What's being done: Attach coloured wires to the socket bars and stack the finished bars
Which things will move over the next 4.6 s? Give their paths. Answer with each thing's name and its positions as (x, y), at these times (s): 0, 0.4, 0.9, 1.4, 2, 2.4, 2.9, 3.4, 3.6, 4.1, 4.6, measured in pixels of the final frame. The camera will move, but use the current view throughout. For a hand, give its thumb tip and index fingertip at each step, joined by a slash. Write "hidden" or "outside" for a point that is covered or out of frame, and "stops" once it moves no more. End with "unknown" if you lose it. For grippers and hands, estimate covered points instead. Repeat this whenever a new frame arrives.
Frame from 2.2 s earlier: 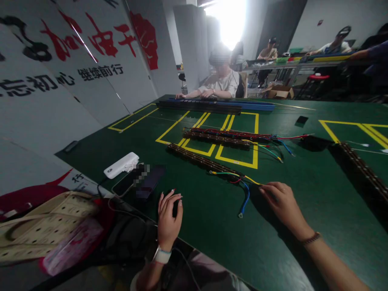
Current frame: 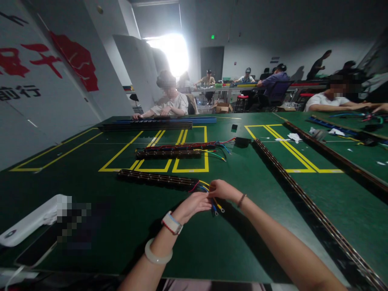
left hand: (210, 193)/(211, 197) (208, 181)/(212, 183) (208, 180)/(209, 182) (208, 181)/(212, 185) (206, 182)/(211, 187) (207, 181)/(214, 184) (206, 185)/(212, 183) (206, 186)/(209, 184) (205, 185)/(209, 182) (209, 186)/(213, 185) (210, 186)/(210, 194)
right hand: (208, 196)/(210, 194) (210, 186)/(208, 186) (210, 188)/(208, 184) (216, 188)/(217, 189) (217, 175)/(215, 171) (218, 180)/(215, 175) (212, 195)/(207, 195) (184, 174)/(183, 173) (179, 176)/(181, 178) (214, 175)/(211, 171) (218, 180)/(218, 181)

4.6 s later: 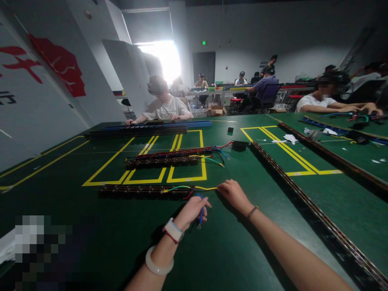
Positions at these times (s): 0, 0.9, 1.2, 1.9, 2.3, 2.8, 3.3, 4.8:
short black socket bar with yellow, green and blue wires: (147, 192) (147, 192) (147, 192) (147, 192) (147, 192) (145, 190) (162, 168) (162, 167)
long black socket bar with red and blue wires: (295, 195) (295, 195) (295, 195) (295, 195) (295, 195) (295, 195) (295, 195) (309, 185)
left hand: (209, 197)/(211, 206) (205, 201)/(198, 210) (210, 212)/(204, 220) (207, 210)/(202, 219) (205, 209)/(202, 219) (205, 208)/(201, 218) stops
right hand: (218, 189)/(218, 190) (217, 186)/(217, 187) (188, 194)/(189, 187) (216, 200)/(212, 195) (197, 193)/(199, 183) (185, 190)/(191, 182) (194, 167)/(199, 163) (307, 189)/(322, 195)

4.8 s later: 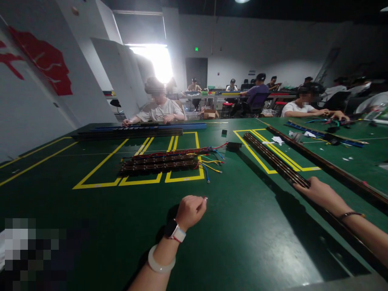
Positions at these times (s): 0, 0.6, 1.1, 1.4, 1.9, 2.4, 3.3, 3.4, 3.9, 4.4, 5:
long black socket bar with red and blue wires: (295, 179) (182, 179) (132, 192) stops
left hand: (205, 200)/(201, 211) (218, 223)/(220, 219) (216, 225)/(216, 221) (221, 225)/(219, 224) (223, 213)/(218, 226) (215, 198)/(216, 211) (213, 196)/(216, 200) (213, 195)/(215, 200) (211, 194)/(215, 200) (212, 196)/(216, 205) (212, 197)/(216, 207)
right hand: (293, 183)/(305, 187) (190, 189)/(196, 181) (133, 200)/(144, 187) (151, 189)/(153, 178) (214, 204)/(218, 199) (214, 203)/(212, 202) (215, 207)/(212, 207) (215, 209)/(211, 206) (216, 205)/(223, 205) (215, 181)/(220, 189) (219, 186)/(221, 190)

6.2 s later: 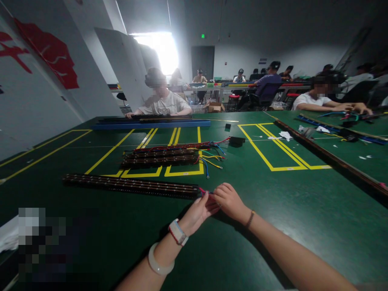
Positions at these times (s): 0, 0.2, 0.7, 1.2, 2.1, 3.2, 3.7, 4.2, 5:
left hand: (209, 193)/(213, 197) (209, 193)/(212, 196) (210, 193)/(213, 199) (209, 192)/(213, 203) (208, 195)/(207, 208) (209, 193)/(213, 197) stops
right hand: (214, 199)/(211, 200) (213, 203)/(209, 202) (215, 208)/(218, 205) (217, 185)/(221, 188) (216, 187)/(217, 184) (215, 198)/(210, 199) (214, 208)/(209, 199) (215, 201)/(219, 200) (213, 177)/(218, 179)

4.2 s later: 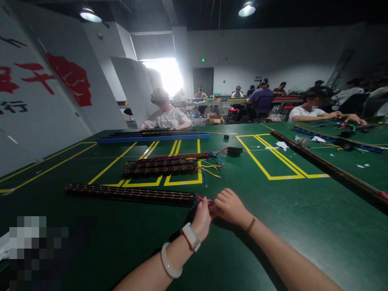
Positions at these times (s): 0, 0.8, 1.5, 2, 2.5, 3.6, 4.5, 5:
right hand: (212, 209)/(216, 209) (211, 186)/(216, 188) (216, 189)/(216, 189) (208, 209)/(208, 191) (214, 202)/(212, 198) (210, 207)/(214, 204) (212, 201)/(216, 207) (211, 188)/(216, 192)

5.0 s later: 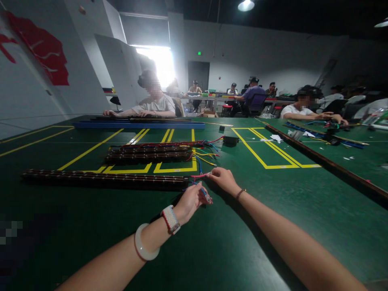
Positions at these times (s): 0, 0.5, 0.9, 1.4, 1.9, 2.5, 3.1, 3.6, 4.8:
right hand: (206, 174)/(212, 179) (207, 176)/(213, 182) (207, 180)/(208, 172) (206, 190)/(206, 179) (209, 188)/(204, 190) (206, 195)/(209, 191) (208, 182)/(215, 188) (207, 176)/(213, 179) (201, 202)/(200, 179)

